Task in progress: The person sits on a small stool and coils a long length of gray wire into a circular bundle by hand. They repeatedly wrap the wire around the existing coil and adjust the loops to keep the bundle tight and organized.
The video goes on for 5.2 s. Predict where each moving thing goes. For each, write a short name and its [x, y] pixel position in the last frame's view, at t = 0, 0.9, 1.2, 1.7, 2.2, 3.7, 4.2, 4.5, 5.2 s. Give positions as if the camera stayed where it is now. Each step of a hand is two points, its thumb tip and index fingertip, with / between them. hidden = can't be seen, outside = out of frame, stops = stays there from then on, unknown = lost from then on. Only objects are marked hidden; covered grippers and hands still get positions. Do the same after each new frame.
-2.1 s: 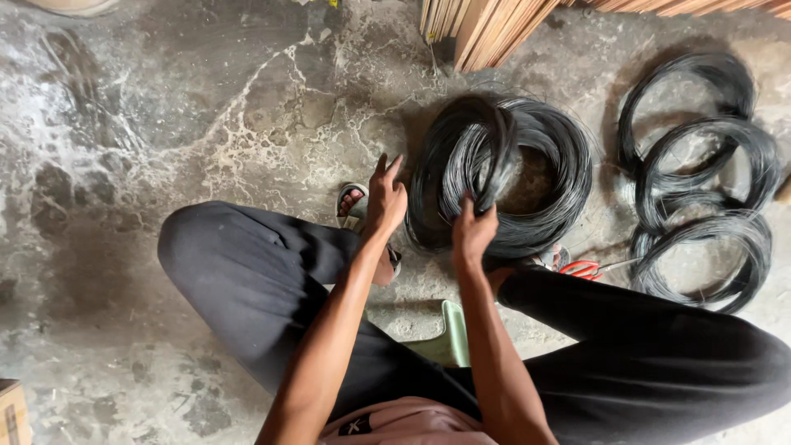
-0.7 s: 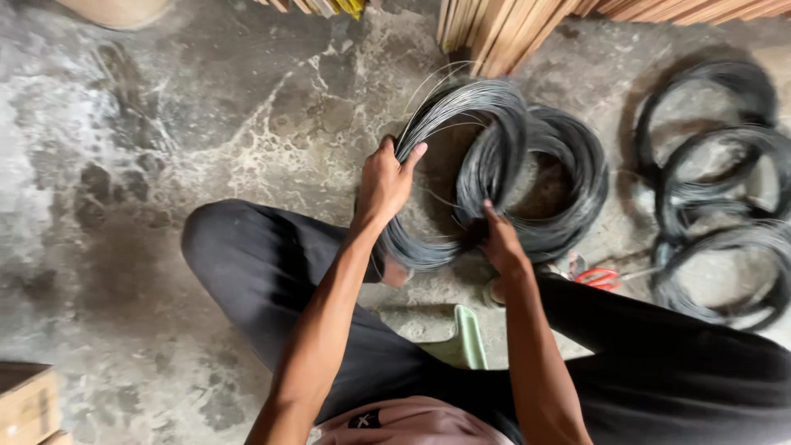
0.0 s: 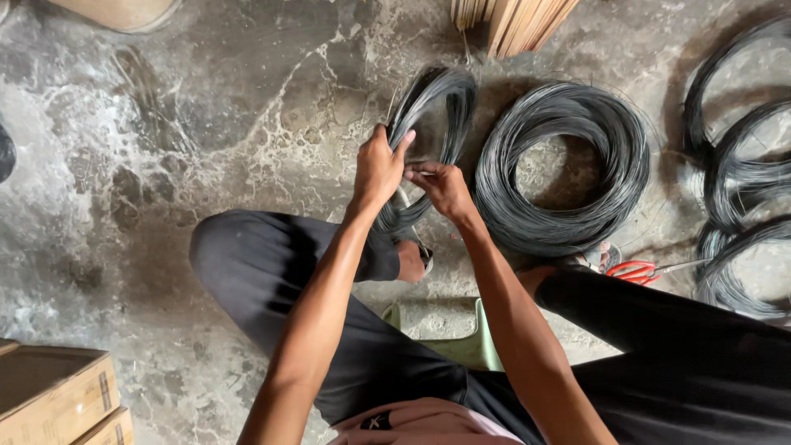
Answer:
thin gray wire coil: [426, 151] [431, 159] [441, 152] [450, 169] [443, 171] [438, 165] stops
left hand: [412, 141]/[392, 147] [407, 170]/[396, 127] [420, 170]/[414, 122] [450, 170]/[427, 131] [435, 168]/[418, 136] [425, 174]/[409, 141] [426, 171]/[410, 146] [425, 171]/[407, 148] [419, 171]/[398, 151]
right hand: [403, 186]/[401, 176] [410, 195]/[407, 191] [417, 200]/[417, 193] [447, 206]/[448, 205] [448, 196]/[453, 193] [429, 201]/[430, 192] [434, 201]/[433, 201] [428, 191]/[428, 196] [421, 212]/[418, 213]

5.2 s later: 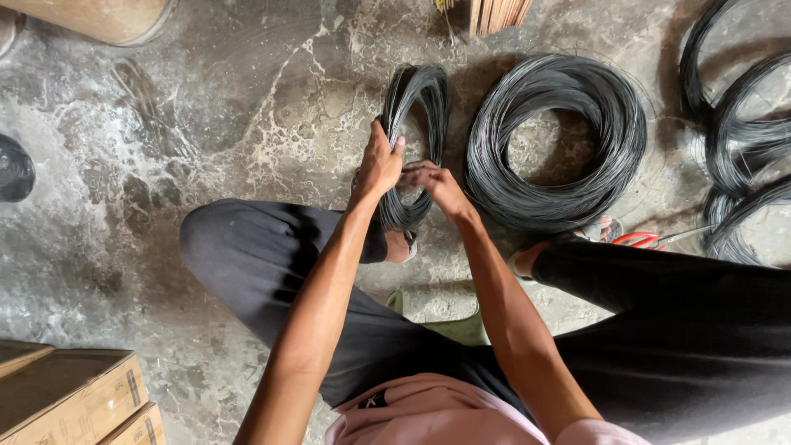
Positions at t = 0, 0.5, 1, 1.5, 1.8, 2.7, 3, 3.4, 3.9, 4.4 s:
thin gray wire coil: [414, 146] [413, 144] [423, 141] [418, 150] [418, 148] [446, 137] [443, 128] [451, 130] [449, 131] [429, 133]
left hand: [399, 150]/[379, 132] [400, 145]/[379, 130] [420, 141]/[402, 132] [417, 156]/[405, 149] [421, 154]/[407, 147] [443, 156]/[431, 149] [443, 153]/[427, 140] [449, 151]/[434, 139] [433, 155]/[426, 131] [417, 143]/[410, 123]
right hand: [405, 190]/[402, 192] [407, 174]/[409, 172] [425, 158]/[421, 165] [423, 161]/[425, 165] [420, 155]/[425, 156] [437, 146]/[424, 148] [435, 141]/[422, 147] [430, 139]/[419, 149] [432, 153]/[431, 154] [439, 129]/[440, 134]

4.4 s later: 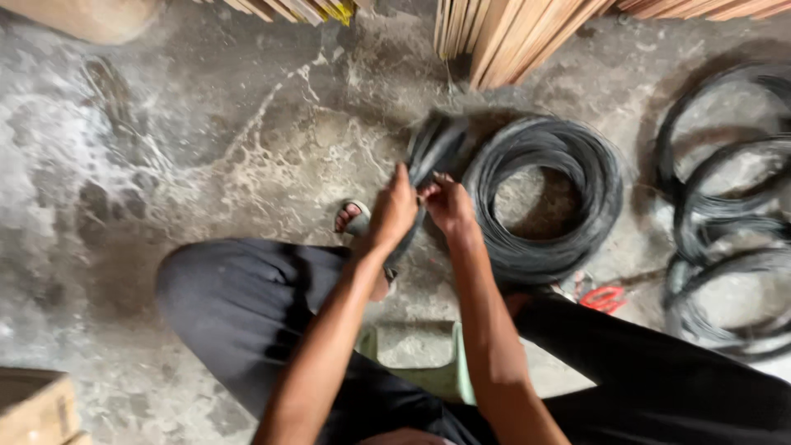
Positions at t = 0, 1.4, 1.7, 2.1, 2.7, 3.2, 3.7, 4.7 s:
thin gray wire coil: [424, 183] [424, 174] [430, 179] [433, 179] [424, 185] [428, 189] [436, 179] [456, 183]
left hand: [412, 194]/[407, 172] [414, 193]/[409, 170] [415, 199]/[409, 171] [418, 204]/[418, 184] [428, 185]/[407, 170] [430, 187]/[411, 168] [432, 195]/[421, 175] [471, 200]/[441, 155]
right hand: [433, 178]/[434, 183] [393, 220]/[386, 223] [425, 204]/[423, 205] [402, 209]/[394, 202] [432, 199]/[426, 205] [396, 230]/[397, 232] [397, 214]/[400, 208] [446, 211]/[438, 212]

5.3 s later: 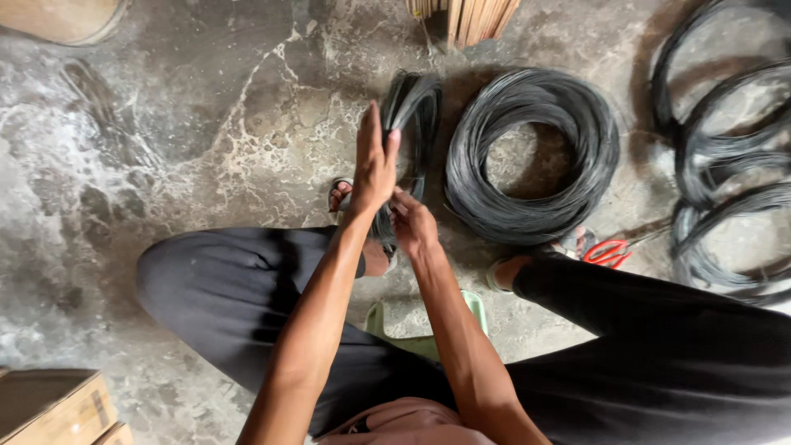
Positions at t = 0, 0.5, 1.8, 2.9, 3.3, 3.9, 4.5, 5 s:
thin gray wire coil: [405, 155] [392, 153] [380, 151] [383, 147] [382, 144] [468, 143] [490, 154] [481, 153]
left hand: [397, 137]/[376, 108] [369, 149]/[363, 117] [340, 147]/[334, 116] [343, 179]/[335, 119] [344, 155]/[353, 106] [402, 163]/[399, 104] [421, 171]/[416, 129] [424, 172]/[421, 145]
right hand: [397, 192]/[395, 197] [353, 209]/[335, 182] [348, 188]/[346, 209] [347, 189]/[341, 184] [353, 198]/[353, 186] [421, 209]/[421, 199] [439, 187]/[443, 194] [431, 183]/[435, 169]

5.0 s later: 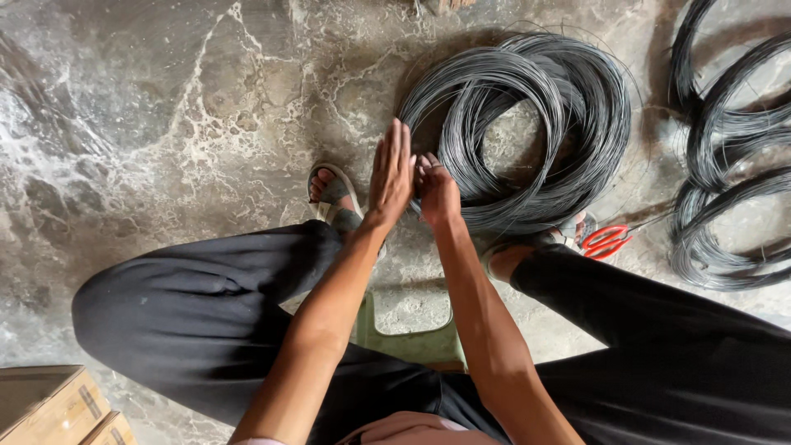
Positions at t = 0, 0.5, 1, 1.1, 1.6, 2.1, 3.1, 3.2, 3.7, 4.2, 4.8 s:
thin gray wire coil: [480, 140] [480, 142] [483, 142] [482, 142] [481, 144] [482, 144] [511, 168] [539, 174] [778, 312] outside outside
left hand: [414, 163]/[410, 134] [399, 179]/[414, 163] [405, 179]/[410, 170] [404, 180]/[410, 170] [406, 183]/[410, 172] [408, 179]/[411, 167] [402, 182]/[412, 148] [440, 193]/[447, 157] [607, 207]/[571, 168] outside outside
right hand: [422, 174]/[426, 154] [421, 176]/[423, 186] [425, 173]/[434, 178] [425, 173]/[433, 169] [443, 160]/[432, 166] [438, 174]/[435, 171] [443, 201]/[476, 194] [511, 201]/[535, 194] [788, 418]/outside outside outside

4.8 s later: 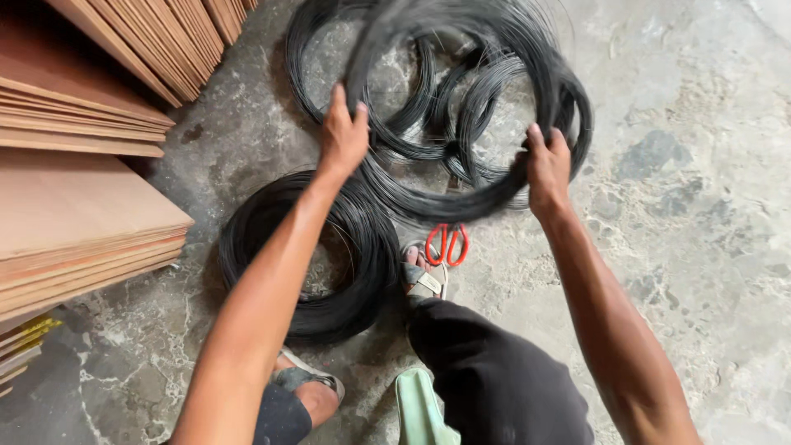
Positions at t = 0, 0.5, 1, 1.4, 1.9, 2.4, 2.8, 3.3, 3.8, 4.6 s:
thin gray wire coil: [455, 99] [369, 62] [369, 75] [382, 77] [377, 78] [379, 89] stops
left hand: [362, 112]/[341, 90] [305, 50]/[281, 23] [324, 94]/[309, 54] [326, 104]/[326, 56] [346, 99]/[333, 68] [344, 106]/[336, 78] [261, 219]/[258, 197] [267, 248]/[220, 223] [242, 246]/[228, 231] [275, 232]/[246, 204]
right hand: [534, 135]/[532, 145] [429, 80]/[431, 86] [432, 100]/[437, 101] [450, 100]/[450, 100] [436, 109]/[458, 81] [414, 125]/[431, 95] [404, 205]/[395, 184] [312, 244]/[352, 191] [329, 235]/[331, 215] [342, 231]/[342, 229]

